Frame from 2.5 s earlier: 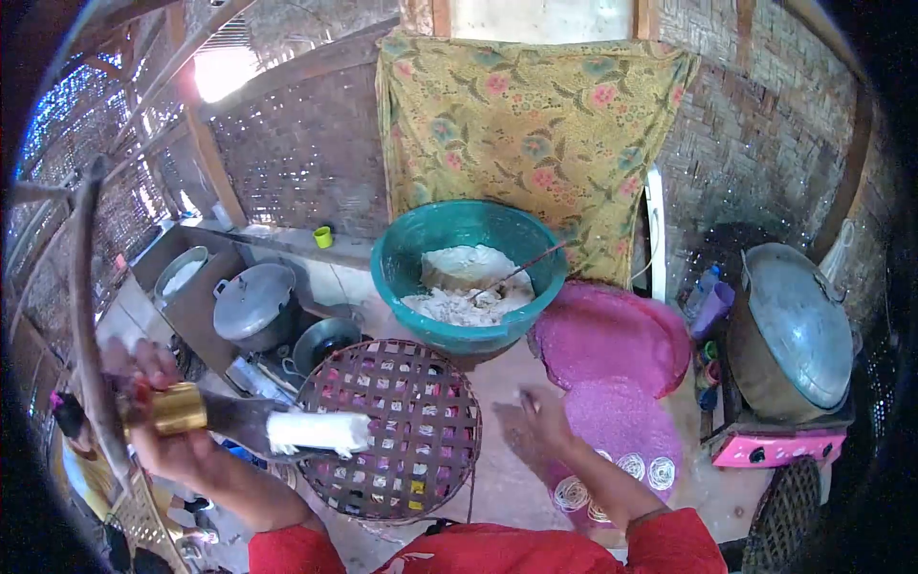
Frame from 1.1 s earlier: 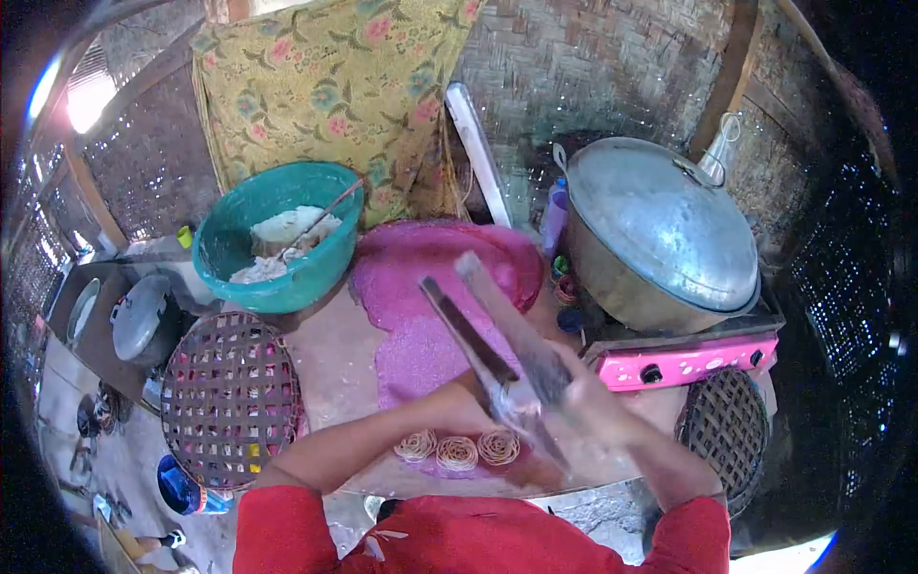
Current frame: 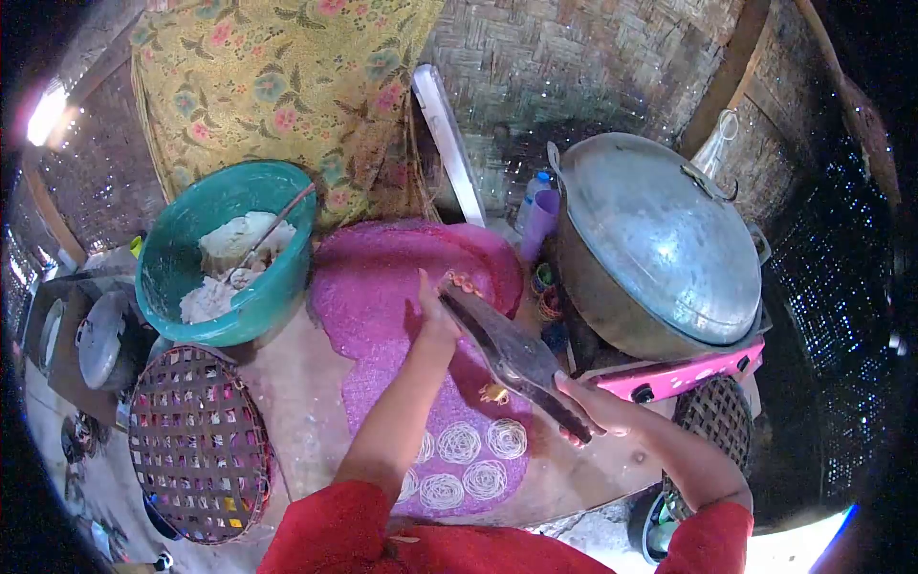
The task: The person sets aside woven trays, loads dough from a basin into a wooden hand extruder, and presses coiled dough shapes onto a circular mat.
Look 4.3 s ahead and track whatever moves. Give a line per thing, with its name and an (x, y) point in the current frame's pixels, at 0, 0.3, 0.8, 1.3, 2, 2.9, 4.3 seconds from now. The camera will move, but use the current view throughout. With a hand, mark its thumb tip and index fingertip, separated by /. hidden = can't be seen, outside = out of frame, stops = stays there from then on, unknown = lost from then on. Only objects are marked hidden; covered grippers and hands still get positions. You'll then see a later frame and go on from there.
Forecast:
wooden extruder handle with brass barrel: (505, 379) (517, 377) (527, 385) (535, 376) (530, 372) (447, 388) (467, 374)
wooden extruder handle with white plunger: (519, 357) (532, 351) (541, 364) (560, 358) (555, 353) (456, 365) (491, 360)
left hand: (419, 269)/(451, 280) (428, 260)/(453, 272) (449, 271)/(479, 282) (510, 371)/(515, 351) (496, 381)/(495, 367) (347, 289)/(371, 297) (468, 368)/(479, 376)
right hand: (561, 377)/(552, 414) (571, 371)/(575, 415) (579, 390)/(580, 426) (594, 393)/(586, 421) (582, 395)/(577, 421) (502, 378)/(507, 424) (534, 381)/(540, 416)

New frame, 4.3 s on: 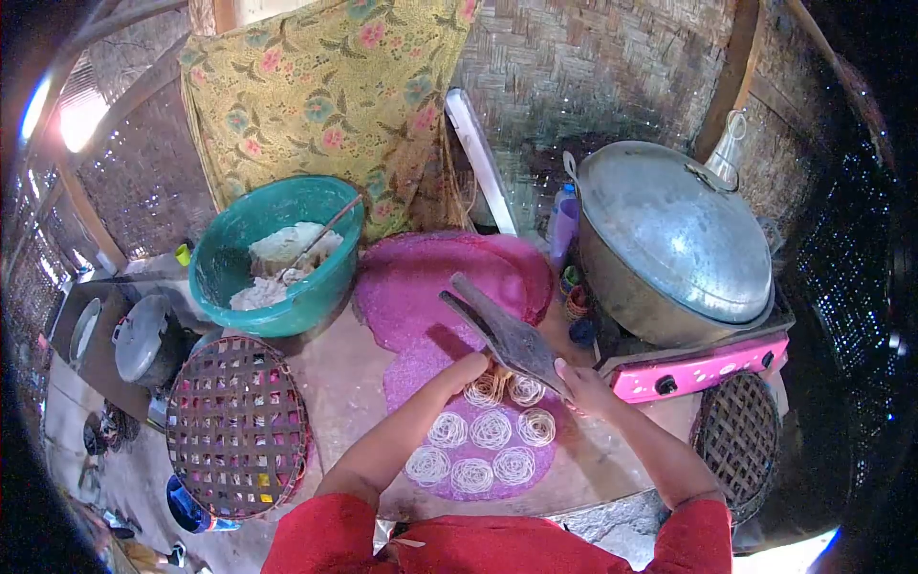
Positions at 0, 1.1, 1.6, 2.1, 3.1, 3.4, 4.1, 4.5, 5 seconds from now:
wooden extruder handle with brass barrel: (499, 356) (432, 370) (429, 365) (450, 367) (455, 349) (467, 349) (494, 346) (501, 353) (505, 358)
wooden extruder handle with white plunger: (521, 343) (436, 351) (432, 344) (459, 345) (470, 331) (481, 332) (518, 338) (525, 344) (528, 352)
left hand: (501, 357)/(511, 366) (344, 308)/(369, 315) (339, 295)/(361, 305) (367, 287)/(389, 301) (437, 352)/(445, 355) (440, 390)/(435, 368) (439, 404)/(430, 371) stops
right hand: (559, 362)/(566, 397) (470, 352)/(486, 396) (473, 350)/(496, 390) (498, 361)/(512, 377) (506, 347)/(510, 368) (517, 348)/(521, 379) (556, 367)/(552, 393) (556, 387)/(556, 382) (556, 392)/(556, 399)

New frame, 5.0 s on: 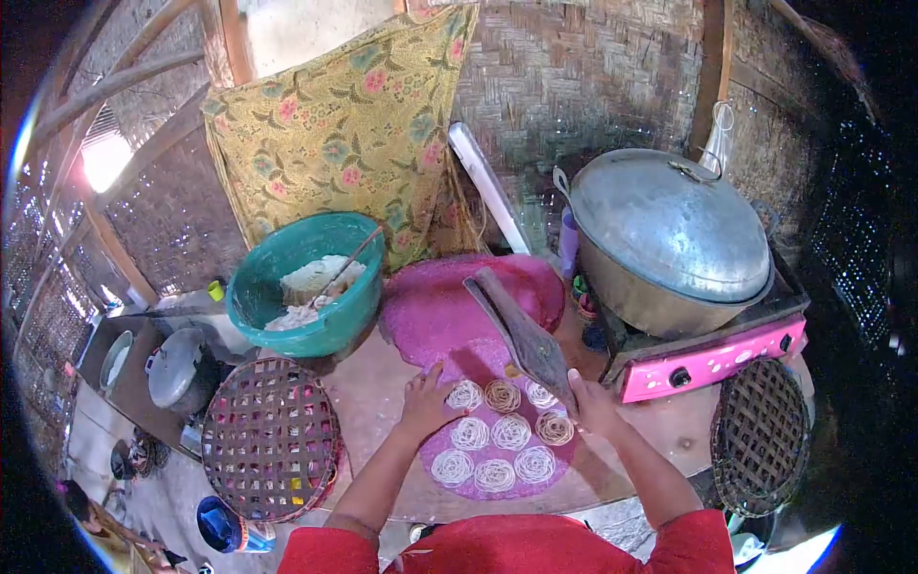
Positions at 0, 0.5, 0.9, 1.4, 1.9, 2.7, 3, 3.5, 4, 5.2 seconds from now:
wooden extruder handle with brass barrel: (516, 359) (444, 507) (495, 489) (310, 458) (107, 361) (231, 270) (235, 273) (233, 269) (268, 279) (250, 253)
wooden extruder handle with white plunger: (536, 352) (460, 487) (452, 494) (328, 434) (140, 300) hidden hidden hidden (242, 344) (224, 334)
wooden dough spatula: (349, 263) (349, 263) (349, 263) (349, 263) (343, 265) (334, 268) (325, 292) (335, 289) (329, 239) (290, 199)
lump of white dough: hidden hidden hidden hidden hidden hidden hidden hidden (271, 254) (243, 234)
left hand: (464, 413)/(455, 379) (477, 517)/(477, 492) (506, 506)/(509, 484) (335, 455)/(349, 425) (119, 342)/(112, 319) (241, 254)/(228, 256) (243, 260)/(231, 258) (246, 255)/(232, 253) (271, 262)/(264, 254) (264, 240)/(256, 235)
right hand: (565, 386)/(567, 395) (516, 466)/(530, 468) (472, 478)/(444, 449) (380, 293)/(388, 242) (262, 230)/(256, 237) (297, 289)/(301, 288) (289, 308)/(294, 308) (289, 312)/(289, 313) (296, 237)/(310, 243) (246, 213)/(247, 209)

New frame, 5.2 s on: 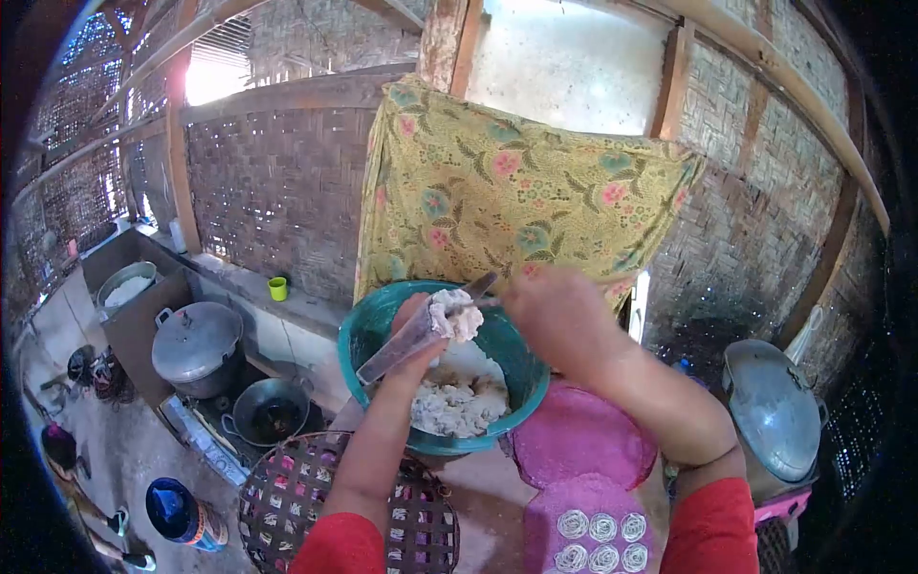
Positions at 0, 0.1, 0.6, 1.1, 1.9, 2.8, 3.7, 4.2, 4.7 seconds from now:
wooden extruder handle with brass barrel: (427, 327) (429, 327) (436, 334) (422, 329) (423, 345) (285, 356) (560, 503) (645, 555) (727, 492)
wooden extruder handle with white plunger: (350, 412) (350, 414) (350, 416) (348, 415) (351, 415) (377, 336) (692, 539) (717, 535) (764, 459)
wooden dough spatula: (524, 297) (533, 288) (529, 330) (512, 322) (484, 314) (493, 359) stops
lump of white dough: (456, 316) (456, 317) (457, 322) (445, 320) (453, 334) (269, 371) (562, 501) hidden hidden
left hand: (454, 321)/(446, 310) (456, 322)/(446, 310) (455, 320)/(447, 316) (443, 315)/(432, 311) (451, 318)/(436, 314) (314, 346)/(306, 318) (571, 521)/(576, 505) outside/(660, 561) (758, 480)/(757, 425)
right hand: (522, 318)/(523, 312) (519, 313)/(520, 308) (496, 341)/(497, 338) (499, 338)/(501, 336) (521, 341)/(507, 323) (438, 445)/(436, 430) (714, 523)/(682, 511) (704, 571)/(723, 515) (770, 491)/(720, 527)

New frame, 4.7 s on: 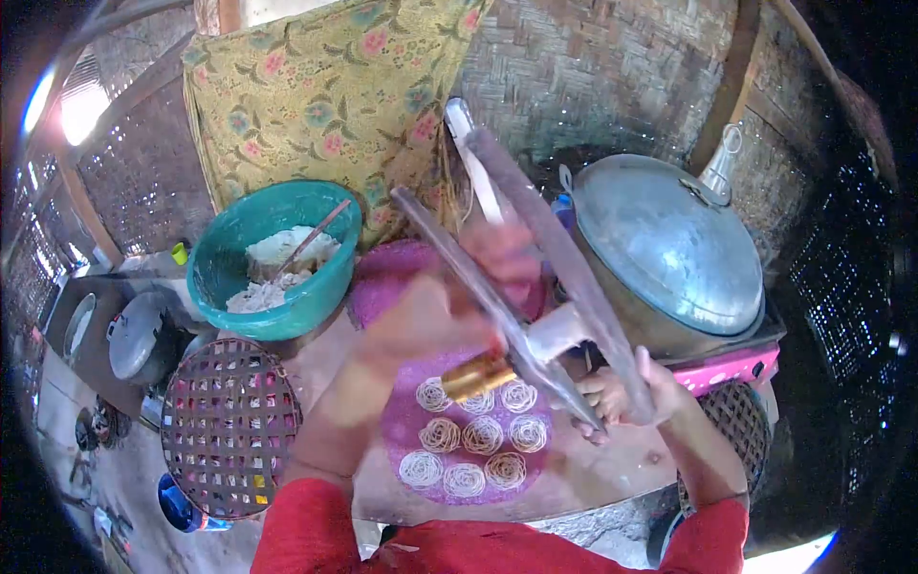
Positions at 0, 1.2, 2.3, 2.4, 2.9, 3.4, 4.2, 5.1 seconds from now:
wooden extruder handle with brass barrel: (509, 342) (493, 334) (516, 338) (517, 334) (515, 331) (521, 323) (446, 333) (437, 329)
wooden extruder handle with white plunger: (581, 287) (504, 314) (527, 321) (531, 322) (535, 320) (539, 311) (458, 316) (444, 311)
left hand: (509, 319)/(515, 222) (439, 251)/(453, 258) (465, 244)/(477, 255) (469, 240)/(483, 246) (502, 338)/(512, 340) (486, 347)/(494, 333) (412, 249)/(406, 254) (391, 248)/(383, 253)
right hand: (639, 349)/(565, 401) (535, 330)/(531, 366) (553, 349)/(553, 373) (554, 351)/(549, 370) (559, 352)/(550, 364) (556, 351)/(545, 350) (489, 331)/(479, 365) (473, 324)/(480, 351)

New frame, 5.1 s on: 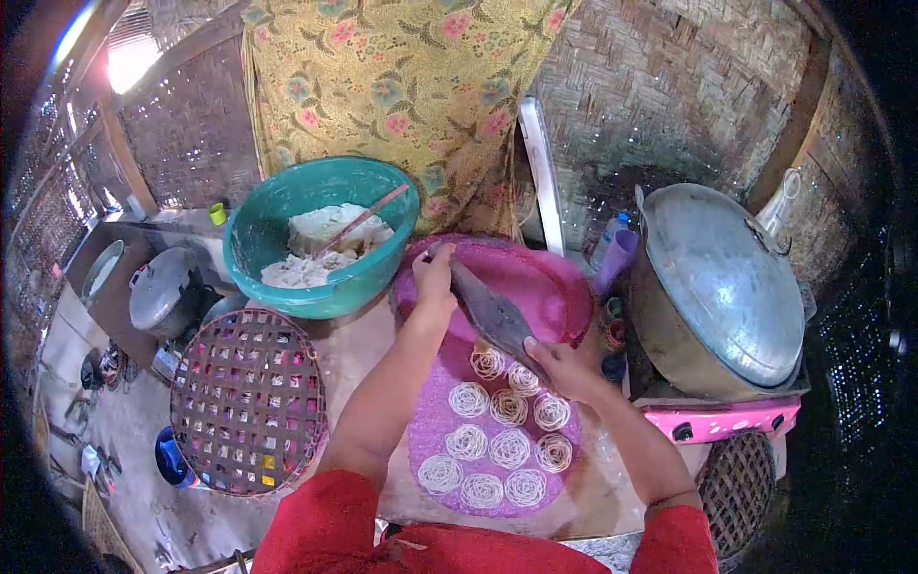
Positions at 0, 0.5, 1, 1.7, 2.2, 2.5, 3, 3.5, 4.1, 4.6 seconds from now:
wooden extruder handle with brass barrel: (488, 336) (510, 339) (513, 333) (521, 322) (452, 410) (438, 413) (431, 413) (436, 416) (445, 385) (443, 379)
wooden extruder handle with white plunger: (498, 319) (522, 322) (530, 321) (537, 311) (475, 392) (449, 395) (435, 392) (441, 395) (456, 367) (452, 362)
left hand: (451, 243)/(440, 246) (470, 248)/(471, 256) (502, 320)/(513, 334) (478, 351)/(478, 340) (333, 290)/(396, 291) (337, 329)/(360, 347) (320, 332)/(342, 352) (328, 331)/(347, 352) (419, 358)/(439, 374) (423, 373)/(432, 376)
right hand: (529, 338)/(529, 366) (551, 349)/(549, 368) (558, 349)/(558, 368) (564, 346)/(559, 353) (522, 402)/(506, 435) (481, 400)/(490, 433) (468, 397)/(493, 435) (477, 402)/(499, 431) (496, 384)/(507, 410) (487, 377)/(503, 397)

